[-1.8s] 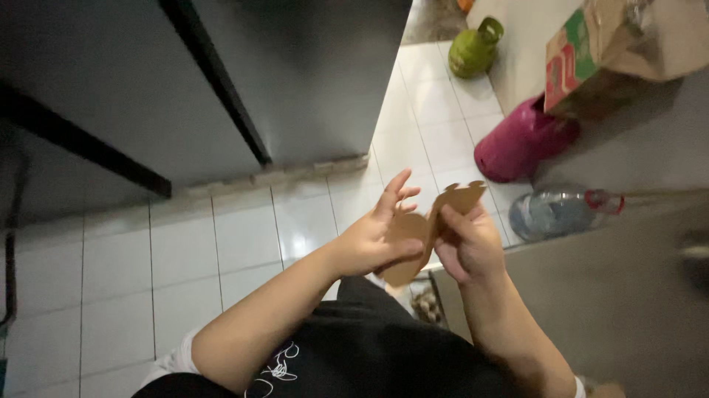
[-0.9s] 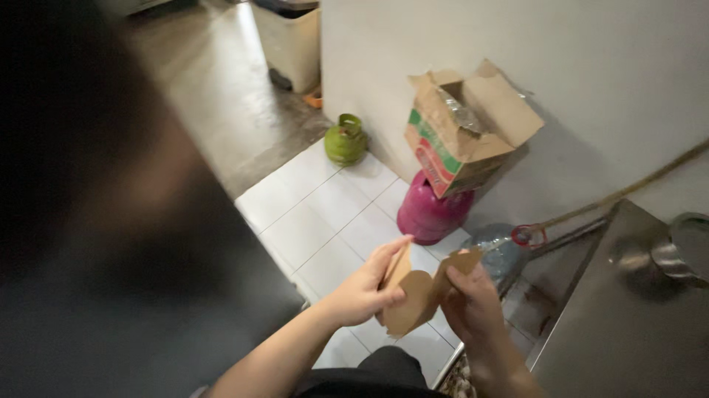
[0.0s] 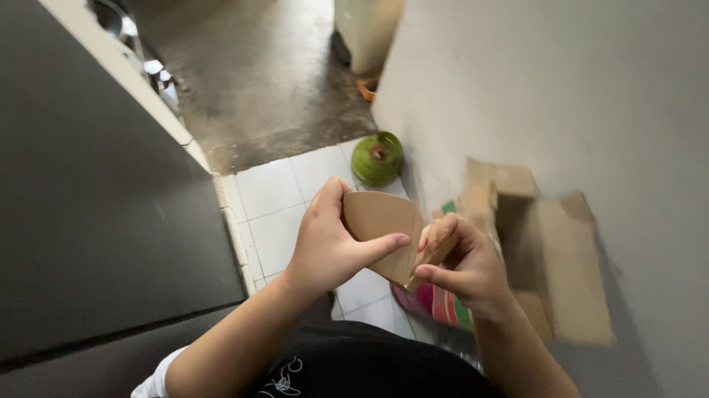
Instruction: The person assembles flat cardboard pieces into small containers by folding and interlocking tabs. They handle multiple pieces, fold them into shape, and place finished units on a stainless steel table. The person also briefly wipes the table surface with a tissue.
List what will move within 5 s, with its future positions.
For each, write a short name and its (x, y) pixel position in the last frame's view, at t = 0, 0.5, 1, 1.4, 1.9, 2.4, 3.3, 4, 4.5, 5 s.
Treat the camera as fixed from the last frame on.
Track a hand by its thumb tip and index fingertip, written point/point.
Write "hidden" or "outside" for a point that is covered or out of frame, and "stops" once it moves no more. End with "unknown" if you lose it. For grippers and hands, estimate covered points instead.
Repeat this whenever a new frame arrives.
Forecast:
brown cardboard fry container: (390, 238) (314, 24) outside outside outside outside outside outside outside outside
left hand: (402, 240)/(355, 210) (322, 15)/outside outside outside outside outside outside outside outside outside
right hand: (416, 272)/(439, 248) (343, 61)/(359, 40) outside outside outside outside outside outside outside outside

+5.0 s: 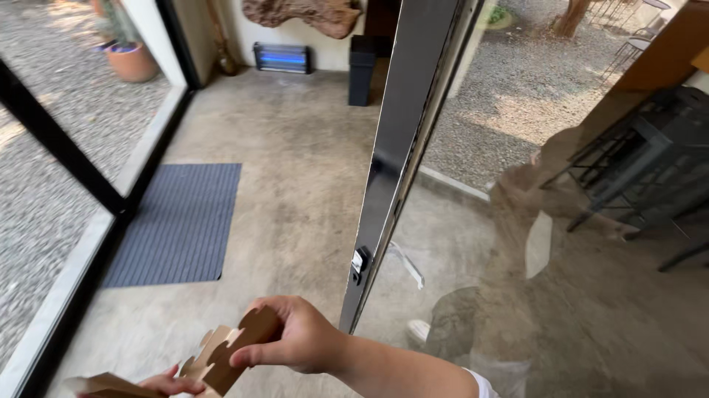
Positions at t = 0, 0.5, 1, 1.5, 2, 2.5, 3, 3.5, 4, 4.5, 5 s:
brown cardboard fry container: (199, 370) (282, 165) (429, 177) (444, 125) (478, 60) (520, 15) (538, 8) (552, 3) outside outside outside
black-framed glass door: (532, 238) (597, 253) (597, 253) hidden hidden hidden hidden hidden hidden hidden hidden
left hand: outside/(95, 349) (276, 178)/(245, 153) (406, 181)/(400, 152) (432, 128)/(423, 112) (473, 63)/(466, 49) (525, 10)/(514, 5) (545, 5)/outside (558, 0)/outside outside outside outside
right hand: (242, 362)/(245, 340) (324, 147)/(328, 147) (455, 178)/(455, 180) (456, 116)/(460, 116) (480, 59)/(493, 55) (521, 26)/(534, 16) (536, 19)/(545, 11) (552, 12)/(561, 5) (559, 5)/outside outside outside

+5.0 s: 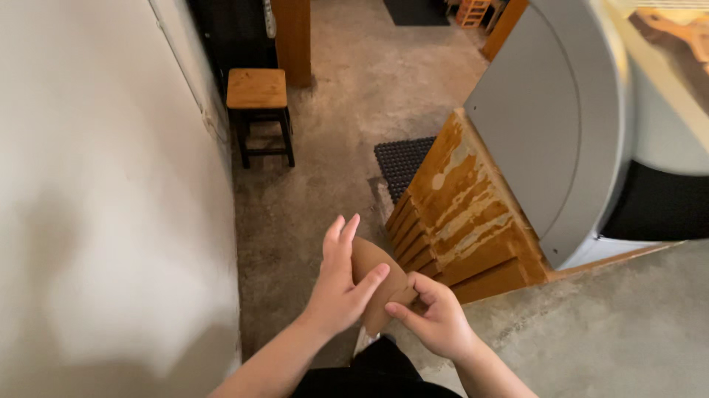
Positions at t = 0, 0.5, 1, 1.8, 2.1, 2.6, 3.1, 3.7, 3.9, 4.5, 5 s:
brown cardboard fry container: (381, 283) (352, 175) (348, 102) (337, 39) (347, 21) outside (378, 3) (373, 9) (365, 17) (372, 37) (435, 61)
left hand: (386, 271)/(358, 221) (356, 169)/(346, 160) (349, 111)/(338, 110) (333, 43)/(327, 40) (347, 24)/(339, 20) outside (376, 2)/(372, 1) (377, 2)/(373, 6) (369, 10)/(365, 15) (375, 34)/(371, 36) (387, 74)/(450, 31)
right hand: (389, 310)/(397, 304) (360, 181)/(366, 174) (355, 115)/(360, 101) (339, 49)/(345, 42) (353, 32)/(359, 23) (371, 8)/(376, 1) (380, 16)/(387, 4) (371, 20)/(386, 12) (362, 25)/(379, 20) (365, 43)/(387, 41) (407, 81)/(429, 75)

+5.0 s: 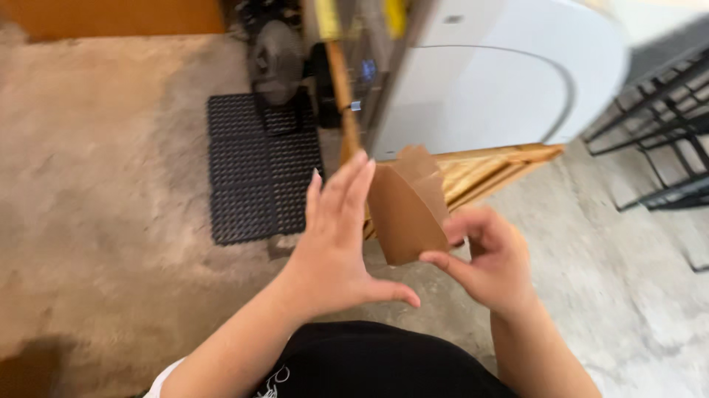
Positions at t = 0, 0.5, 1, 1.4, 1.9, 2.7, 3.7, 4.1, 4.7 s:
brown cardboard fry container: (407, 208) (650, 253) outside outside outside outside outside outside outside
left hand: (415, 297)/(372, 170) (600, 257)/(617, 206) outside outside outside outside outside outside outside
right hand: (424, 260)/(446, 227) (615, 308)/(629, 309) outside outside outside outside outside outside outside

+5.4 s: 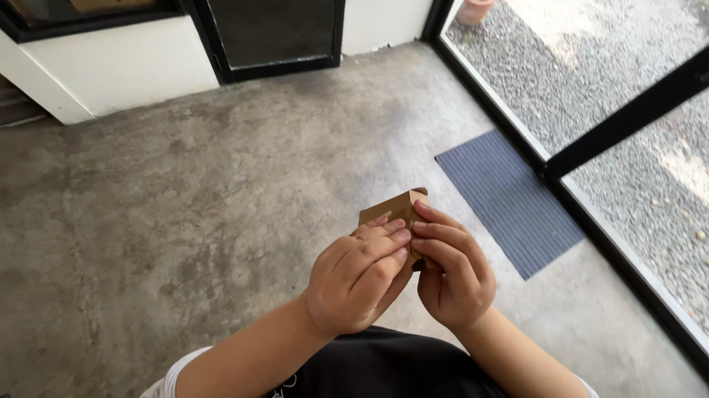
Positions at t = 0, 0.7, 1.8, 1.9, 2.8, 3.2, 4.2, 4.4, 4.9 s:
brown cardboard fry container: (397, 223) outside outside outside outside outside outside outside outside
black-framed glass door: (275, 33) (275, 33) (275, 33) (275, 33) outside (206, 74) outside outside hidden
left hand: (411, 251)/(402, 249) (390, 0)/outside outside outside outside (308, 8)/(300, 10) outside outside outside
right hand: (424, 235)/(421, 234) (399, 9)/(395, 0) outside outside outside outside outside outside outside

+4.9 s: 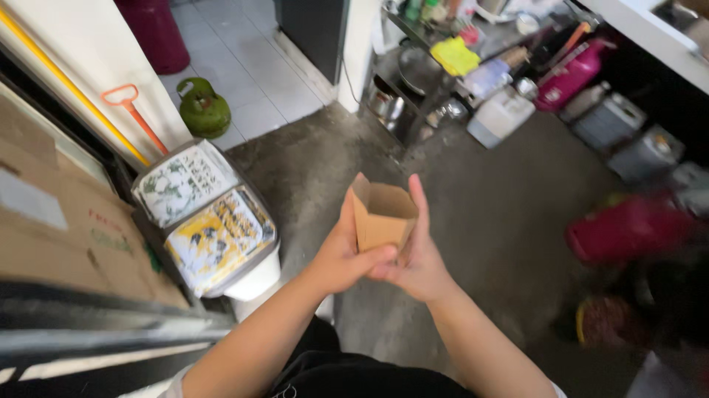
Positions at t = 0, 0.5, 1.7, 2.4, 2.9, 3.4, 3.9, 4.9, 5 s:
brown cardboard fry container: (383, 217) (390, 57) outside outside outside outside outside outside outside
left hand: (390, 251)/(361, 177) (390, 81)/(364, 21) outside outside outside outside outside outside outside
right hand: (375, 268)/(413, 181) (376, 101)/(407, 42) outside outside outside outside outside outside outside

